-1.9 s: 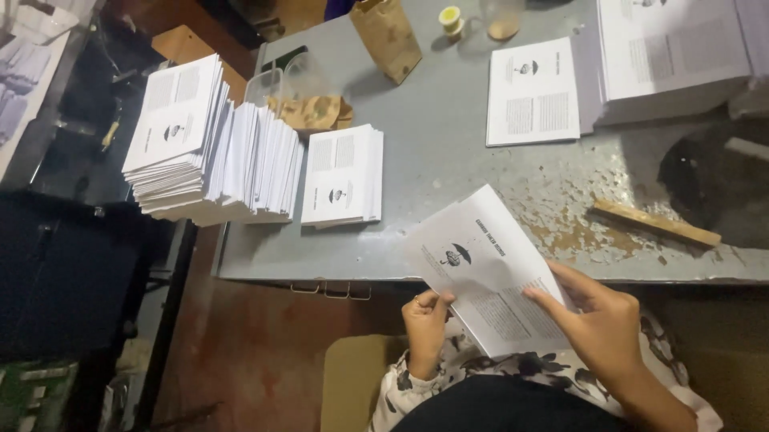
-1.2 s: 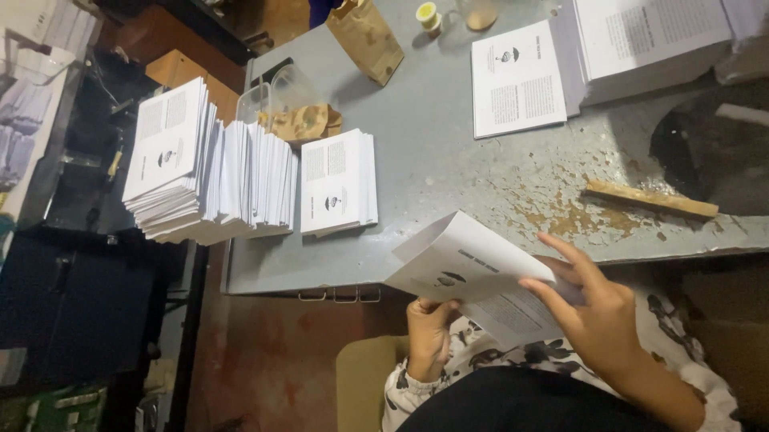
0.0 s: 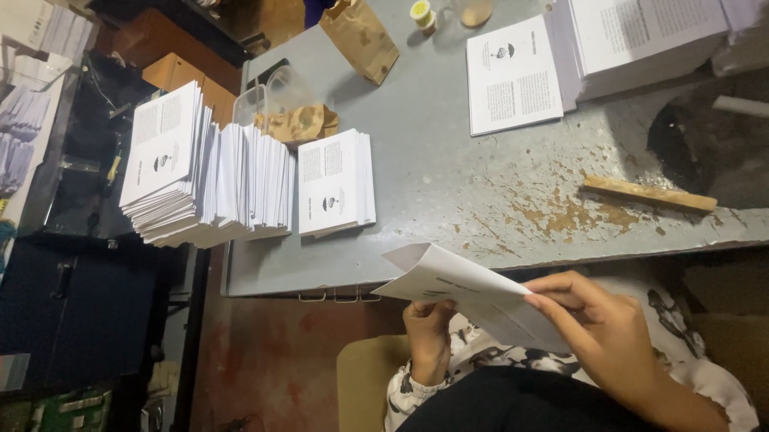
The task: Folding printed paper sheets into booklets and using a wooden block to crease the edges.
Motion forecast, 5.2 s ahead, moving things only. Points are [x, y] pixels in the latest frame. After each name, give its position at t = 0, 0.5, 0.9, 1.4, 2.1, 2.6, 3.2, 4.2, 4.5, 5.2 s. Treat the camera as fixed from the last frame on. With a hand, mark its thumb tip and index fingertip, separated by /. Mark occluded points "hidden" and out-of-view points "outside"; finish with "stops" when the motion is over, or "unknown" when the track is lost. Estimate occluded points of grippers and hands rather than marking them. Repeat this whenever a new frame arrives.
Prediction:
folded printed paper sheet: [466, 290] [467, 294] [470, 292] [471, 291] [481, 212] [474, 205] stops
left hand: [454, 303]/[451, 303] [455, 305]/[454, 302] [459, 302]/[454, 300] [458, 304]/[455, 304] [445, 225]/[441, 221] [442, 213]/[420, 208] [466, 217]/[464, 201] [490, 223]/[493, 193] [490, 221]/[492, 190] [493, 223]/[503, 196]
right hand: [531, 306]/[523, 291] [531, 310]/[526, 294] [532, 308]/[532, 296] [535, 299]/[534, 289] [523, 200]/[523, 201] [514, 192]/[515, 193] [510, 194]/[512, 199] [518, 190]/[521, 193] [517, 193]/[523, 189] [522, 195]/[527, 191]

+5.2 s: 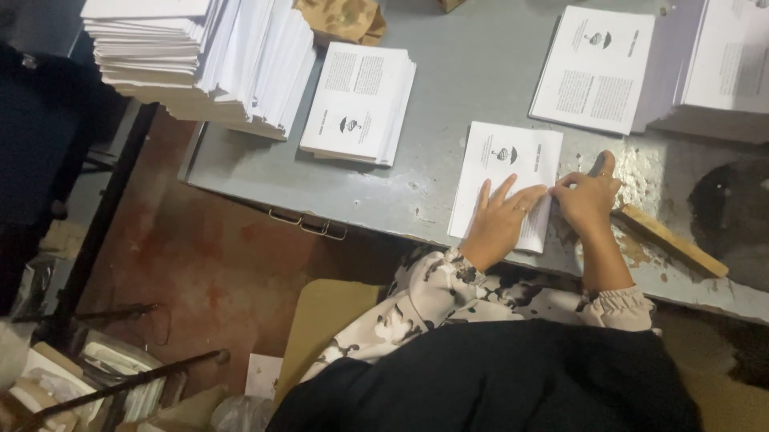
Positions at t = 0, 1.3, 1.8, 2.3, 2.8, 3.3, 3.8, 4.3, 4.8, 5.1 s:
folded printed paper sheet: [506, 185] [520, 195] [508, 188] [502, 182] stops
wooden block: [673, 240] [673, 240] [673, 240] [673, 240] [673, 240] [673, 240] [673, 240] [653, 230] [599, 193] [598, 194]
left hand: [520, 210]/[545, 187] [473, 190]/[467, 180] [465, 184]/[450, 164] [457, 177]/[450, 161] [489, 186]/[478, 175] [499, 191]/[523, 179] [518, 202]/[525, 171] [519, 196]/[527, 179] stops
right hand: [555, 193]/[559, 190] [568, 198]/[573, 193] [553, 193]/[558, 188] [545, 186]/[550, 188] [546, 187]/[553, 189] [545, 188]/[552, 190] [554, 187]/[570, 162] [625, 217]/[624, 201] [566, 188]/[550, 184] [571, 189]/[551, 182]

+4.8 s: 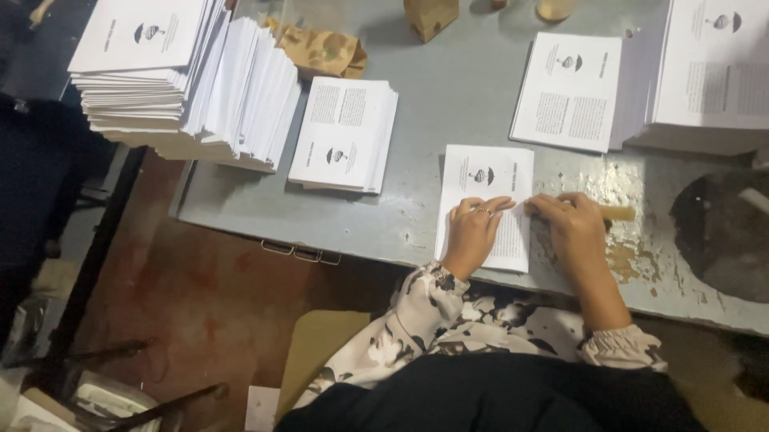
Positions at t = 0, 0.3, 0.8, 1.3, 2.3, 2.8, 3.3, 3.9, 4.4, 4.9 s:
folded printed paper sheet: [485, 206] [485, 205] [485, 208] [487, 207] [488, 208] [486, 211] [480, 220] stops
wooden block: [582, 211] [581, 212] [579, 224] [573, 286] [579, 280] [577, 265] [584, 278] [563, 214] [571, 194] [611, 211]
left hand: [499, 215]/[508, 199] [501, 214]/[508, 198] [510, 226]/[512, 201] [515, 226]/[512, 198] [515, 230]/[512, 200] [514, 232]/[509, 203] [510, 244]/[505, 212] [507, 247]/[501, 213] [505, 246]/[502, 214] [505, 317]/[514, 242]
right hand: [549, 208]/[533, 205] [554, 209]/[534, 203] [543, 227]/[532, 218] [543, 292]/[525, 287] [543, 291]/[527, 289] [542, 267]/[525, 265] [543, 272]/[540, 259] [537, 210]/[522, 208] [537, 187]/[528, 189] [573, 217]/[582, 182]

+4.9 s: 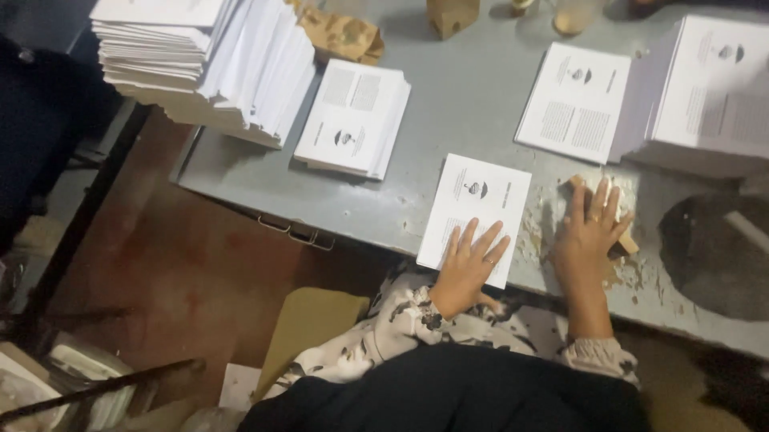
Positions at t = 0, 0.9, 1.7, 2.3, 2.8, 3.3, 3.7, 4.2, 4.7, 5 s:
folded printed paper sheet: [475, 220] [506, 305] [490, 290] [483, 204] [517, 88] [574, 105] stops
wooden block: [603, 216] [611, 226] [611, 226] [611, 226] [612, 217] [606, 217] [612, 212] [607, 216] [624, 233] [620, 243]
folded printed paper sheet: [350, 115] [350, 115] [350, 115] [350, 115] [350, 115] [350, 115] [350, 115] [350, 115] [350, 116] [367, 120]
left hand: [493, 310]/[508, 238] [462, 278]/[462, 269] [445, 284]/[451, 288] [481, 259]/[509, 244] [502, 152]/[533, 116] [618, 177]/[621, 123] [412, 126]/[400, 110] [350, 147]/[293, 142] [331, 150]/[301, 135] [344, 148]/[334, 137]
right hand: [567, 220]/[579, 186] [578, 290]/[587, 279] [537, 308]/[533, 305] [592, 257]/[620, 234] [604, 261]/[613, 236] [611, 259]/[615, 242] [625, 253]/[635, 233] [627, 268]/[630, 229] [629, 271]/[641, 245] [634, 266]/[648, 249]

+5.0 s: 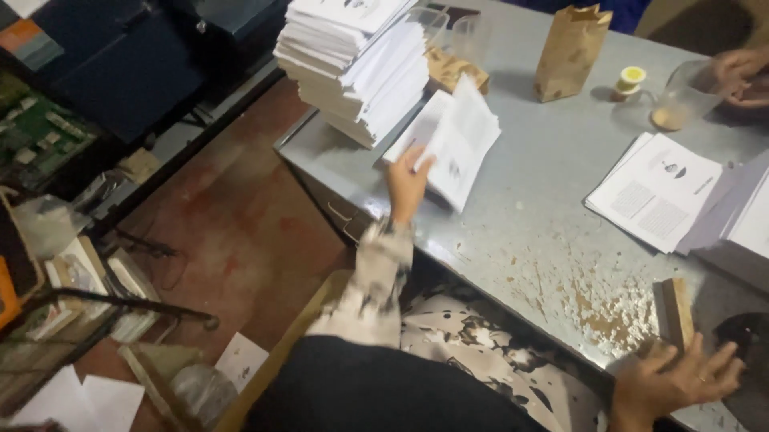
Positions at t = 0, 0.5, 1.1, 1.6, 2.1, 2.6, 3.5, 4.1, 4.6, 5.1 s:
folded printed paper sheet: [459, 142] [532, 357] [543, 319] [553, 286] [552, 286] [545, 285] [511, 323] stops
folded printed paper sheet: [415, 138] [415, 138] [415, 138] [415, 138] [415, 138] [473, 178] [528, 303] [534, 264] [534, 277] [551, 254]
left hand: [432, 158]/[426, 148] [491, 288]/[489, 280] [443, 311]/[469, 315] [503, 256]/[499, 230] [414, 163]/[386, 146] [433, 180]/[423, 178] [448, 301]/[459, 298] [476, 250]/[471, 228] [487, 277]/[484, 261] [476, 238]/[470, 262]
right hand: [681, 348]/[699, 335] [612, 361]/[620, 336] [619, 429]/[609, 396] [522, 319]/[557, 289] [523, 322]/[552, 291] [544, 315]/[592, 292] [595, 403]/[592, 380] [573, 312]/[557, 304] [554, 332]/[540, 304] [571, 327]/[594, 318]

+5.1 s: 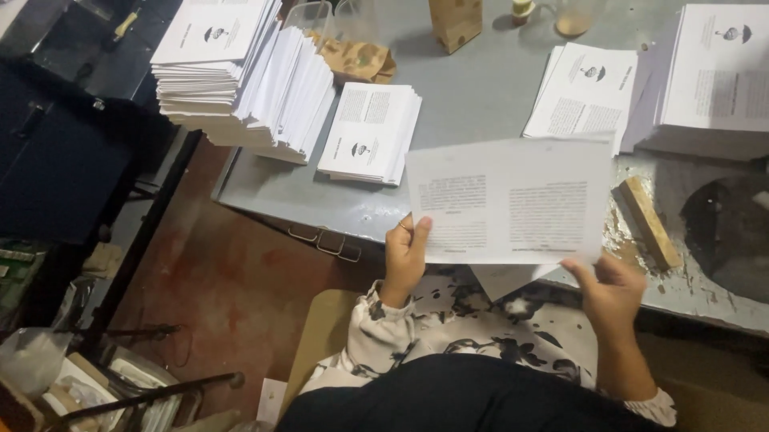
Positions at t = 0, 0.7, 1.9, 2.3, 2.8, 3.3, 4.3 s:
folded printed paper sheet: [507, 202] [519, 239] [475, 192] [528, 218] [526, 217] [479, 224] [481, 227]
left hand: [432, 211]/[436, 236] [475, 237]/[474, 254] [446, 263]/[439, 292] [530, 278]/[530, 242] [519, 253]/[519, 227] [499, 242]/[496, 226] [445, 230]/[436, 209]
right hand: [556, 262]/[575, 245] [488, 267]/[482, 246] [615, 263]/[628, 229] [561, 244]/[594, 238] [537, 261]/[559, 250] [507, 253]/[509, 231] [520, 260]/[515, 236]

